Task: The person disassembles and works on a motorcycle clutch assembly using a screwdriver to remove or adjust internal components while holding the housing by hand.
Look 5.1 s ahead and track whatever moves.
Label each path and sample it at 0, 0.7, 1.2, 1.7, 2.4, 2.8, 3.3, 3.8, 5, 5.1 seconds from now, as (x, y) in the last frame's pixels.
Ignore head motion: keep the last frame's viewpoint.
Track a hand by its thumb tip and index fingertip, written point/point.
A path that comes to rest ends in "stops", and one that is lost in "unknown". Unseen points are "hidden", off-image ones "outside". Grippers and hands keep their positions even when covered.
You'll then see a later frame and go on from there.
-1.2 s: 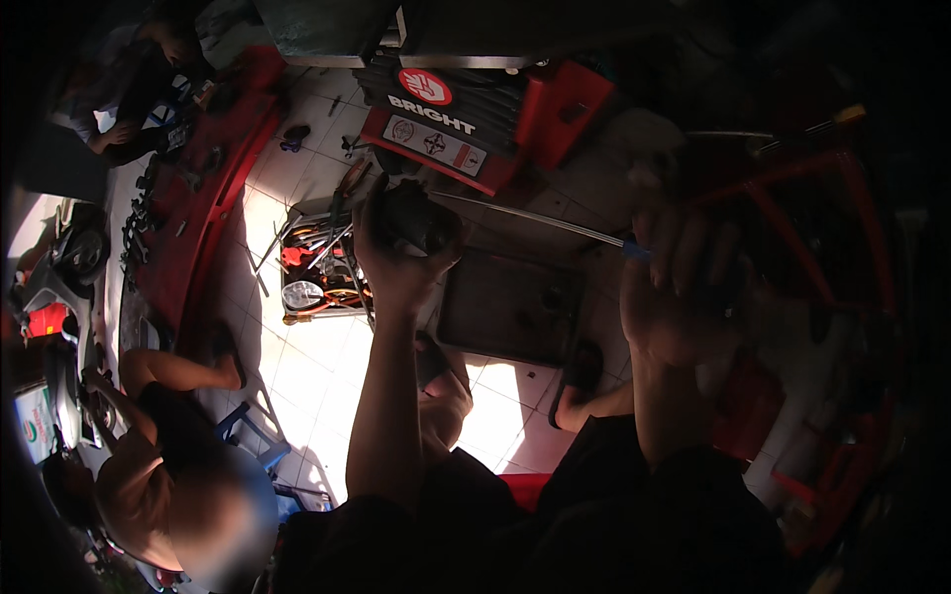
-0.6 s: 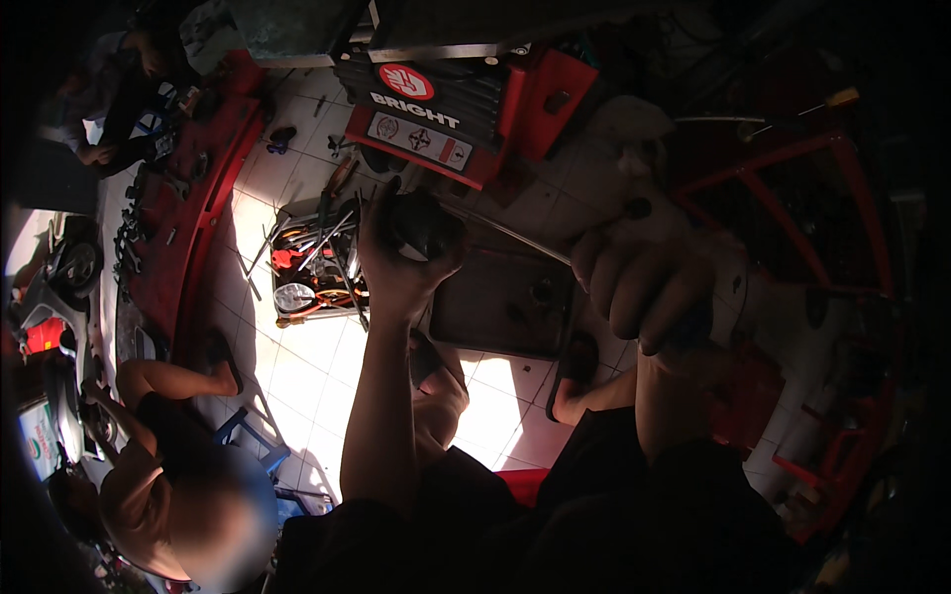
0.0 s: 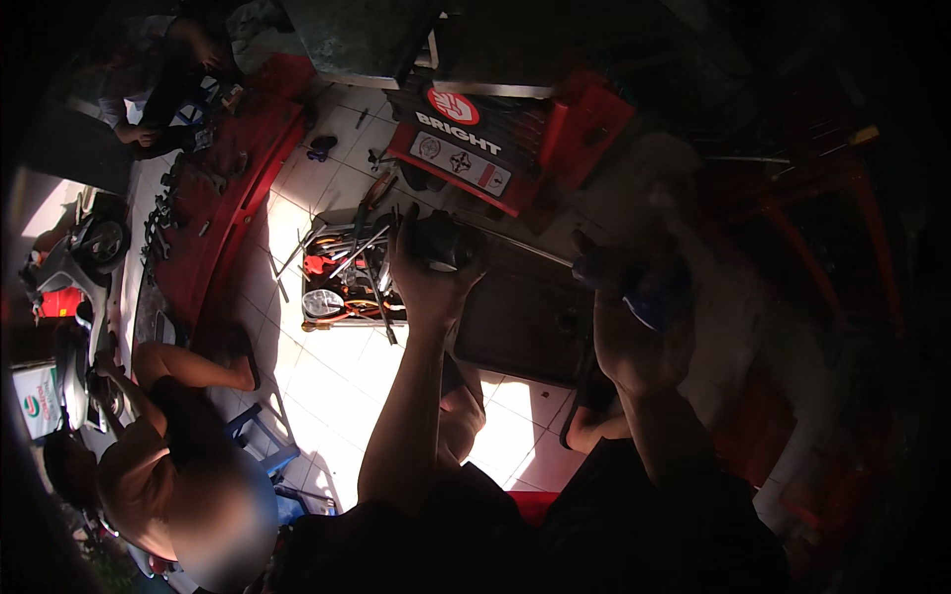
black cylindrical housing: (441, 242) (484, 238) (513, 235) (484, 239) (486, 241) (480, 237) (483, 239) (484, 241) (470, 233) (459, 233)
long blue-handled screwdriver: (559, 260) (601, 262) (648, 268) (607, 292) (594, 302) (599, 299) (598, 305) (593, 309) (570, 319) (555, 310)
left hand: (508, 254)/(453, 203) (521, 257)/(455, 200) (533, 262)/(465, 183) (522, 261)/(473, 196) (529, 275)/(467, 191) (521, 271)/(469, 197) (520, 264)/(479, 204) (528, 272)/(475, 198) (510, 243)/(471, 213) (500, 241)/(456, 211)
right hand: (699, 310)/(673, 293) (703, 273)/(688, 308) (735, 279)/(712, 278) (729, 345)/(692, 362) (676, 379)/(663, 378) (693, 375)/(664, 378) (688, 389)/(664, 385) (640, 388)/(660, 385) (647, 396)/(612, 398) (635, 374)/(605, 381)

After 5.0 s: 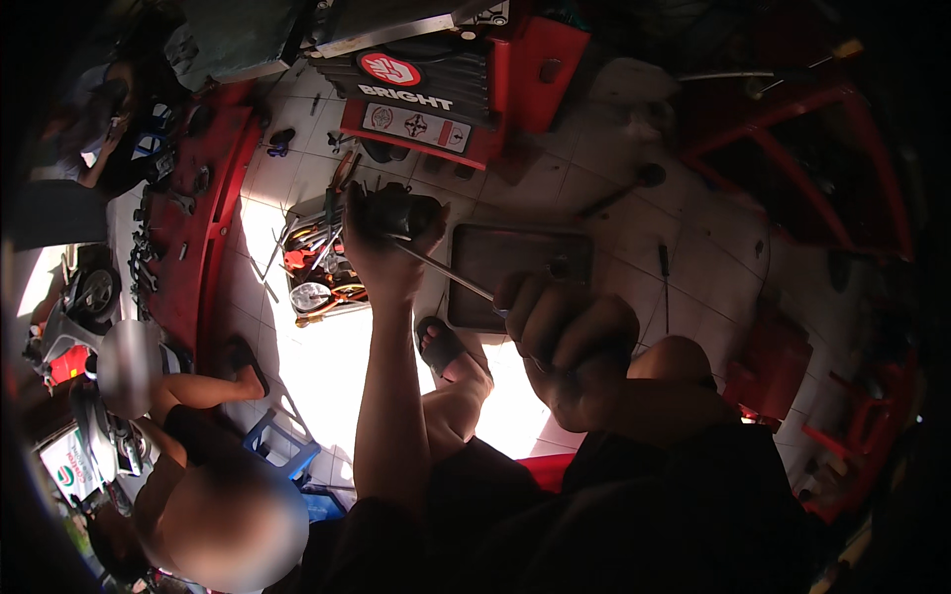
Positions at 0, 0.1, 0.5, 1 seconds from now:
long blue-handled screwdriver: (483, 293) (468, 284) (464, 283) (623, 282)
left hand: (445, 213)/(399, 193) (436, 214)/(386, 194) (445, 212)/(357, 190) (411, 211)/(390, 195)
right hand: (590, 370)/(556, 372) (574, 344)/(546, 354) (583, 300)/(582, 321) (783, 349)/(756, 363)

